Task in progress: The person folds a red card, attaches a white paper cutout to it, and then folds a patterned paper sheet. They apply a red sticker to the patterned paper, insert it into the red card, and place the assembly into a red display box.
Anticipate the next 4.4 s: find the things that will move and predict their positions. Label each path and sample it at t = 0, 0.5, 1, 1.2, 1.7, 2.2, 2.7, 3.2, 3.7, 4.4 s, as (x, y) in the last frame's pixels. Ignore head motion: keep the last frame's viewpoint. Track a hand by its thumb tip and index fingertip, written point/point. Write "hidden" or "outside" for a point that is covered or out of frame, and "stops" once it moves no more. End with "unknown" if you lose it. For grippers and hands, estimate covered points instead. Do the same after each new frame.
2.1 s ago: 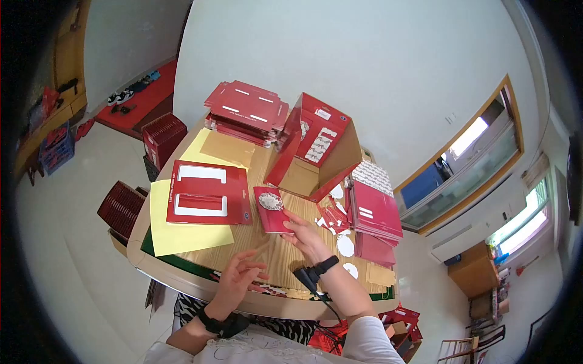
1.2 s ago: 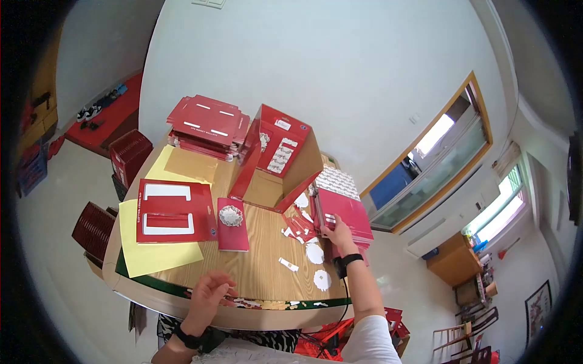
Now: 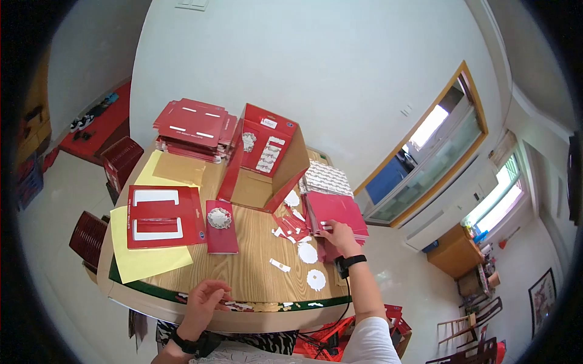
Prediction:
red foldable card with two white labels: (336, 214) (337, 214) (373, 214) (259, 251) (250, 276) (267, 287) (272, 266) (272, 264) (272, 280) (267, 278)
left hand: (222, 291)/(225, 285) (223, 292)/(226, 288) (234, 291)/(237, 276) (243, 290)/(243, 268) (248, 315)/(253, 295) (231, 301)/(228, 273) (224, 293)/(204, 255) (224, 293)/(203, 257) (210, 281)/(191, 248) (213, 288)/(197, 258)
right hand: (322, 232)/(327, 224) (324, 230)/(328, 225) (383, 233)/(384, 224) (266, 329)/(259, 323) (264, 305)/(276, 270) (317, 273)/(318, 255) (322, 275)/(329, 267) (323, 275)/(330, 269) stops

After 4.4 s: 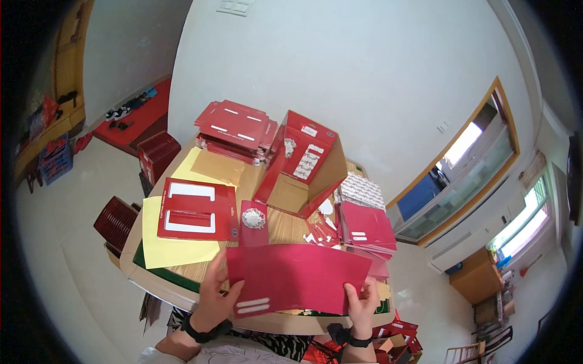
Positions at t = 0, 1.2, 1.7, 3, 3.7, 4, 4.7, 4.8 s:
red foldable card with two white labels: (297, 278) (291, 267) (305, 251) (262, 263) (240, 239) (242, 242) (272, 234) (276, 240)
left hand: (241, 283)/(230, 253) (244, 280)/(245, 269) (252, 295)/(256, 285) (224, 266)/(232, 258) (254, 280)/(262, 272) (252, 280)/(262, 275) (255, 288)/(246, 258) (243, 276)/(216, 238)
right hand: (347, 286)/(355, 280) (342, 281)/(360, 262) (356, 272)/(371, 259) (323, 294)/(324, 290) (274, 307)/(267, 291) (275, 305)/(269, 292) (319, 278)/(321, 273) (328, 278)/(328, 275)

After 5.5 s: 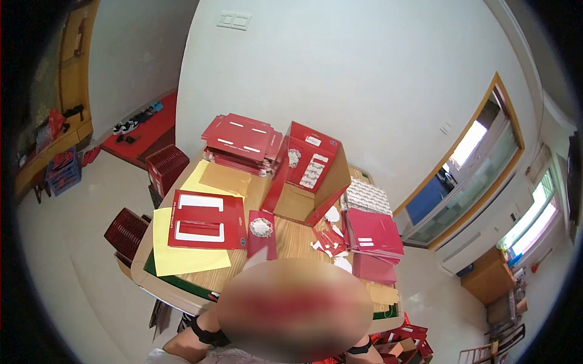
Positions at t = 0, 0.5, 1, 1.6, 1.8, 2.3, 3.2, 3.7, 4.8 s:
left hand: (271, 317)/(262, 270) (284, 314)/(293, 303) (286, 314)/(297, 298) (275, 312)/(285, 299) (284, 313)/(293, 297) (266, 305)/(273, 295) (278, 302)/(281, 295) (287, 312)/(295, 300) (273, 299)/(275, 290)
right hand: (325, 306)/(325, 296) (292, 315)/(289, 296) (292, 316)/(285, 307) (323, 304)/(321, 300) (307, 310)/(300, 307) (322, 312)/(320, 292) (304, 287)/(311, 272) (314, 310)/(309, 302) (292, 309)/(288, 297)

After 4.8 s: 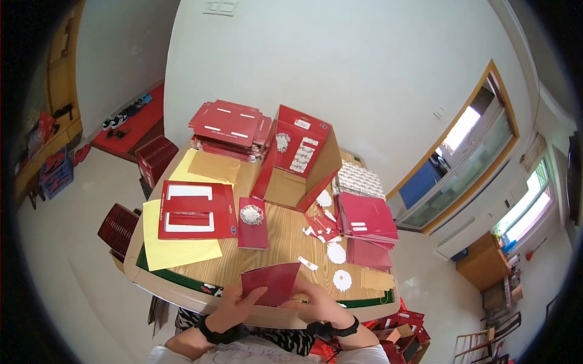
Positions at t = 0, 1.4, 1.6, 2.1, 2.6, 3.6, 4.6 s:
round white paper cutout: (342, 280) (339, 280) (328, 279) (281, 285) (276, 274) (306, 269) (281, 281)
left hand: (265, 289)/(267, 280) (268, 289)/(276, 280) (278, 293)/(283, 283) (273, 299)/(270, 301) (264, 284)/(265, 286) (272, 286)/(275, 267) (259, 276)/(268, 262)
right hand: (284, 299)/(280, 287) (341, 278)/(345, 275) (330, 283)/(334, 278) (283, 293)/(287, 287) (305, 303)/(304, 298) (316, 279)/(323, 274) (293, 286)/(297, 280)

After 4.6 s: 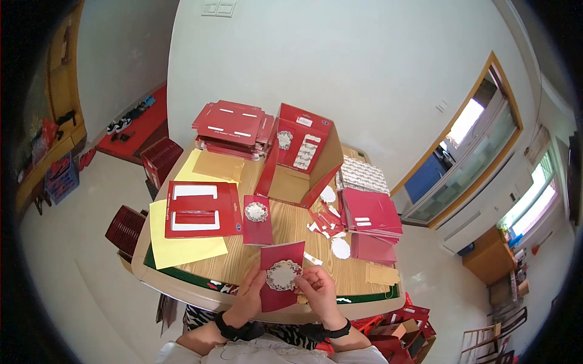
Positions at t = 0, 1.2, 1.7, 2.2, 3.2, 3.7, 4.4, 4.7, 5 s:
red foldable card with two white labels: (281, 277) (279, 277) (277, 283) (291, 255) (261, 225) (261, 217) stops
round white paper cutout: (283, 275) (280, 278) (277, 281) (293, 248) (262, 217) (262, 209) stops
left hand: (263, 271)/(271, 257) (277, 281)/(278, 272) (276, 282)/(277, 275) (277, 280)/(282, 277) (257, 237)/(262, 231) (260, 230)/(268, 227) (261, 238)/(256, 230) (250, 253)/(244, 238) (221, 260)/(220, 244)
right hand: (296, 280)/(300, 274) (290, 280)/(295, 274) (289, 284)/(293, 276) (305, 255)/(309, 251) (284, 199)/(284, 199) (286, 191)/(287, 192) (281, 203)/(281, 202) (284, 209)/(283, 202) (313, 219)/(312, 217)

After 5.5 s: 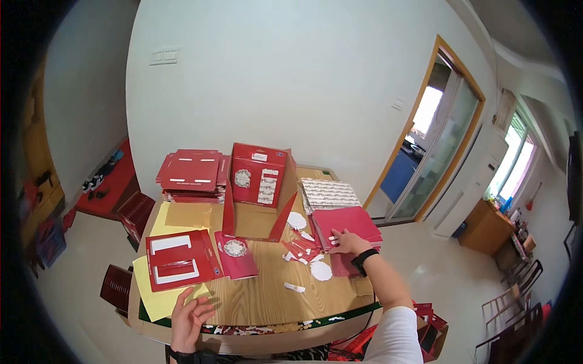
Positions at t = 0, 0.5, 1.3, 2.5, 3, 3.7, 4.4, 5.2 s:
left hand: (192, 301)/(191, 287) (185, 297)/(183, 285) (174, 289)/(172, 280) unknown
right hand: (330, 253)/(333, 229) (341, 238)/(341, 224) (307, 209)/(310, 208) (303, 211)/(307, 197) (319, 213)/(322, 204) (317, 213)/(323, 210) (327, 207)/(328, 207) (376, 230)/(376, 226)

